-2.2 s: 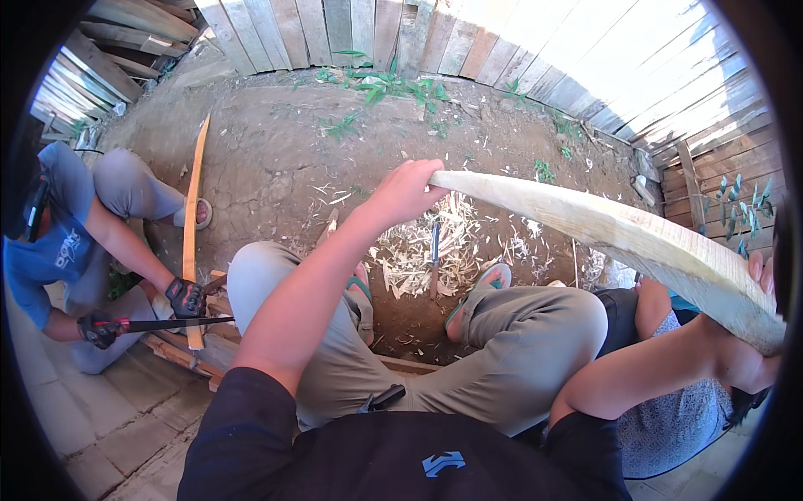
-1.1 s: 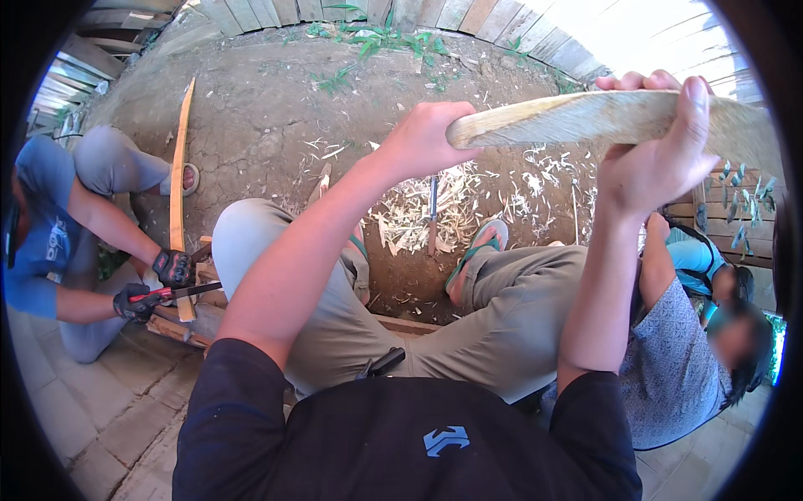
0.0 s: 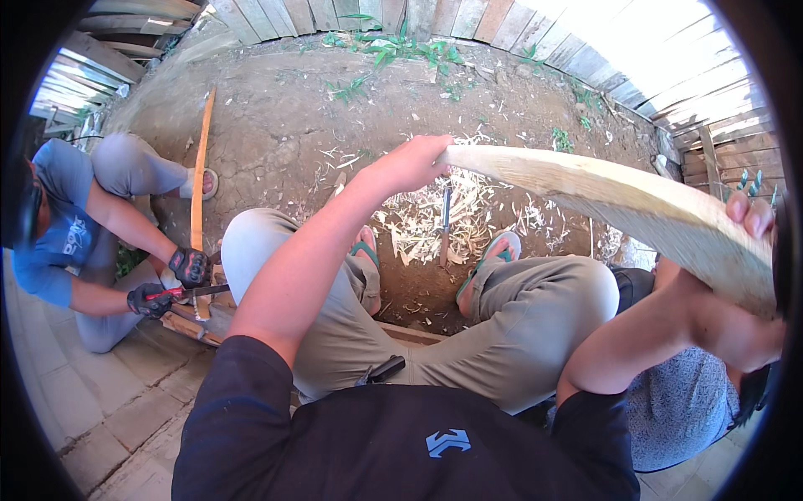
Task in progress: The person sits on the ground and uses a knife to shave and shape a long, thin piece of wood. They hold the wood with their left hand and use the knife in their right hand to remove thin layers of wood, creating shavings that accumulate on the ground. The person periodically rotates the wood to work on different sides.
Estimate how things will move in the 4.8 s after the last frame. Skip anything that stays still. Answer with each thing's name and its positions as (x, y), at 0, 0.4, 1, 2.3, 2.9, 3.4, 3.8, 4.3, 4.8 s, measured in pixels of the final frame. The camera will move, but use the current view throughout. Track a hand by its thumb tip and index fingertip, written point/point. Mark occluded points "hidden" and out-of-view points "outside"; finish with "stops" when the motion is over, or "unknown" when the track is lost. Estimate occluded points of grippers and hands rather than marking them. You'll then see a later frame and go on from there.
long pale tapered wood piece: (621, 200) (629, 211) (633, 196) (588, 124) (560, 82) (566, 74) (527, 51) (483, 51) (505, 46)
left hand: (448, 167)/(448, 155) (461, 154)/(446, 146) (471, 149)/(462, 135) (455, 190)/(447, 175) (457, 184)/(464, 159) (445, 184)/(445, 161) (447, 181)/(447, 154) (447, 142)/(444, 104) (460, 147)/(453, 116)

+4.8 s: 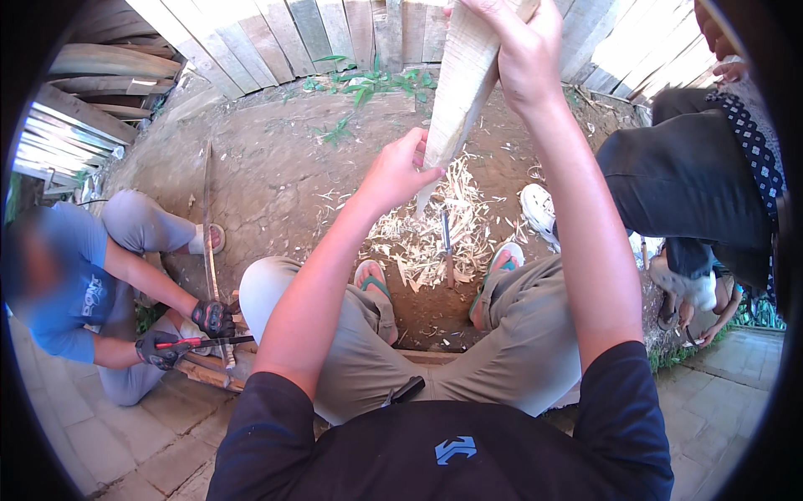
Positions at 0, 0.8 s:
long pale tapered wood piece: (462, 73) (444, 99)
left hand: (443, 173)/(432, 145) (438, 187)/(427, 173)
right hand: outside (439, 8)/outside

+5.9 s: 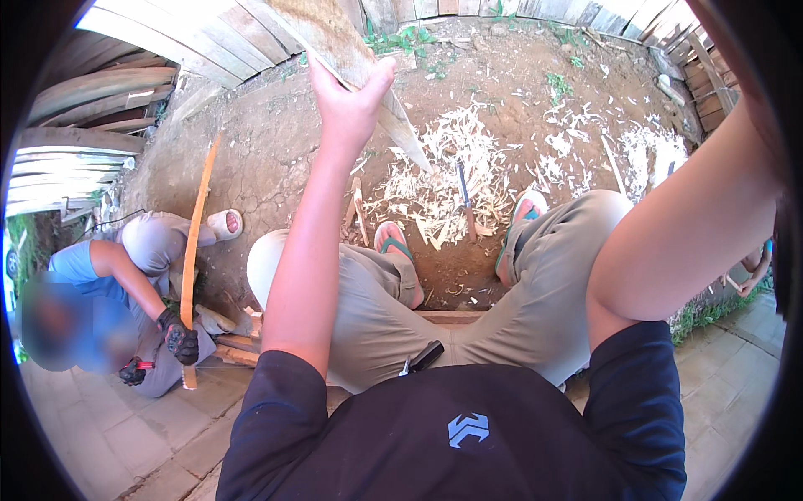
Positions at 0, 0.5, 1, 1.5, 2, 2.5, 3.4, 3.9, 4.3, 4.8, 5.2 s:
long pale tapered wood piece: (336, 44) (332, 46) (364, 92) (333, 78) (310, 75) (346, 74) (303, 113) (255, 95) (259, 92) (254, 94) (252, 96)
wooden-handled knife: (467, 202) (467, 202) (467, 202) (468, 196) (466, 191) (457, 111) (378, 155) (380, 153) (387, 153) (387, 154) (371, 150)
left hand: (384, 60)/(342, 34) (377, 60)/(335, 37) (346, 55)/(329, 32) (272, 33)/(278, 11) (259, 42)/(276, 25) (293, 27)/(297, 15) (215, 95)/(238, 66) (210, 95)/(239, 67) (205, 96)/(243, 67) (202, 103)/(245, 70) (202, 100)/(233, 72)

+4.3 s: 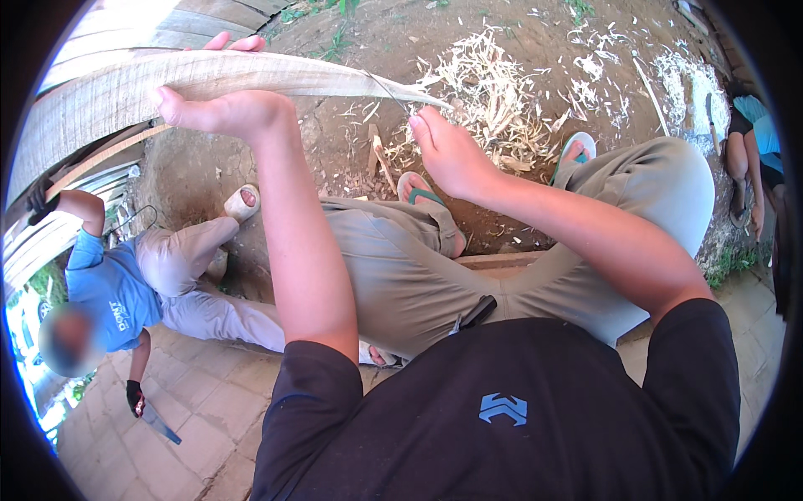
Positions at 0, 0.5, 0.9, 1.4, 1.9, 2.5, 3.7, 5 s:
long pale tapered wood piece: (220, 73) (216, 76) (217, 78) (219, 79) (213, 83) (214, 69) (280, 5) (236, 73)
wooden-handled knife: (397, 100) (397, 101) (377, 100) (398, 103) (388, 108) (425, 112) outside (435, 100)
left hand: (154, 104)/(194, 52) (154, 112)/(199, 54) (156, 107)/(188, 61) (158, 114)/(188, 64) (159, 112)/(194, 61) (164, 96)/(196, 50) outside (171, 82)/(201, 48)
right hand: (413, 121)/(421, 137) (409, 121)/(417, 138) (404, 121)/(412, 134) (411, 123)/(417, 136) (418, 131)/(421, 149) (428, 130)/(433, 147) unknown

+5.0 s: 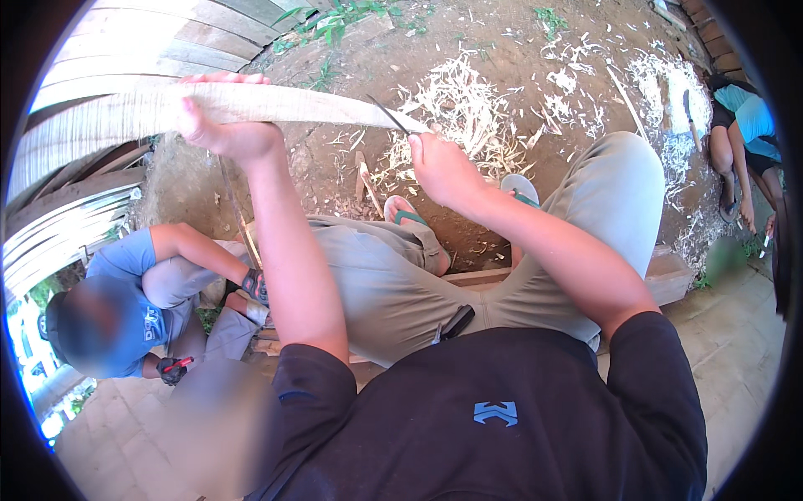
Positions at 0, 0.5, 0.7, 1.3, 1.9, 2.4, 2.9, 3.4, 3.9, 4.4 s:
long pale tapered wood piece: (226, 103) (221, 119) (229, 113) (233, 104) (239, 101) (241, 100) (242, 93) (251, 85) (251, 88) (242, 86)
wooden-handled knife: (397, 121) (380, 127) (381, 126) (388, 118) (367, 121) (368, 119) (390, 118) (415, 120) (423, 122) (425, 127)
left hand: (175, 107)/(199, 80) (143, 143)/(178, 102) (143, 139)/(190, 92) (142, 140)/(195, 75) (149, 112)/(190, 80) (153, 110)/(190, 80) (154, 105)/(196, 76) (147, 118)/(206, 58) (143, 132)/(218, 49) (150, 108)/(207, 57)
right hand: (410, 139)/(421, 158) (389, 146)/(402, 157) (393, 141)/(404, 155) (403, 138)/(412, 152) (391, 139)/(404, 151) (391, 136)/(404, 148) (402, 135)/(413, 148) (412, 133)/(422, 146) (421, 136)/(429, 149) (418, 142)/(428, 151)

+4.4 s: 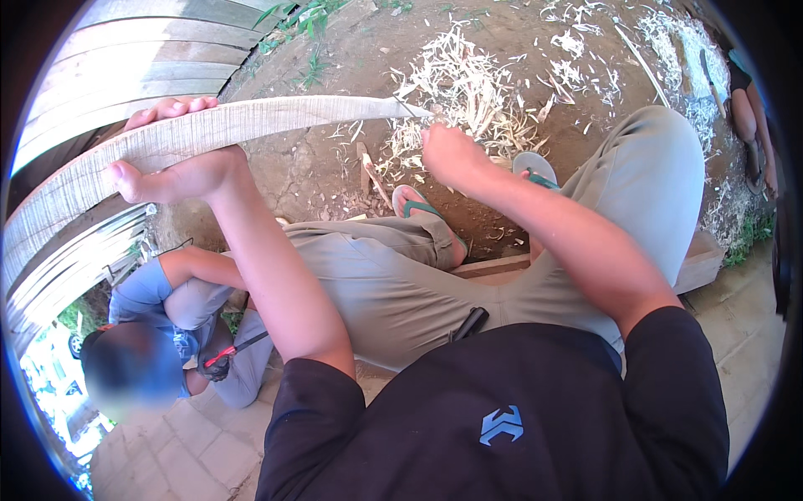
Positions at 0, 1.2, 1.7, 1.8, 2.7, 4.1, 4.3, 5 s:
long pale tapered wood piece: (191, 133) (199, 135) (199, 135) (200, 126) (204, 136) (215, 128) (207, 136) (189, 137)
wooden-handled knife: (415, 116) (348, 125) (382, 118) (380, 118) (409, 118) (417, 117) (409, 118) (417, 112)
left hand: (108, 189)/(148, 116) (113, 169)/(157, 124) (114, 168)/(160, 124) (114, 169)/(159, 124) (113, 206)/(144, 135) (108, 199)/(133, 125) (112, 206)/(139, 123) (116, 171)/(141, 111)
right hand: (408, 135)/(423, 142) (382, 138)/(396, 149) (396, 137)/(409, 143) (395, 141)/(408, 147) (408, 136)/(420, 146) (424, 151)/(429, 161) (417, 142)/(428, 148) (425, 107)/(444, 121)

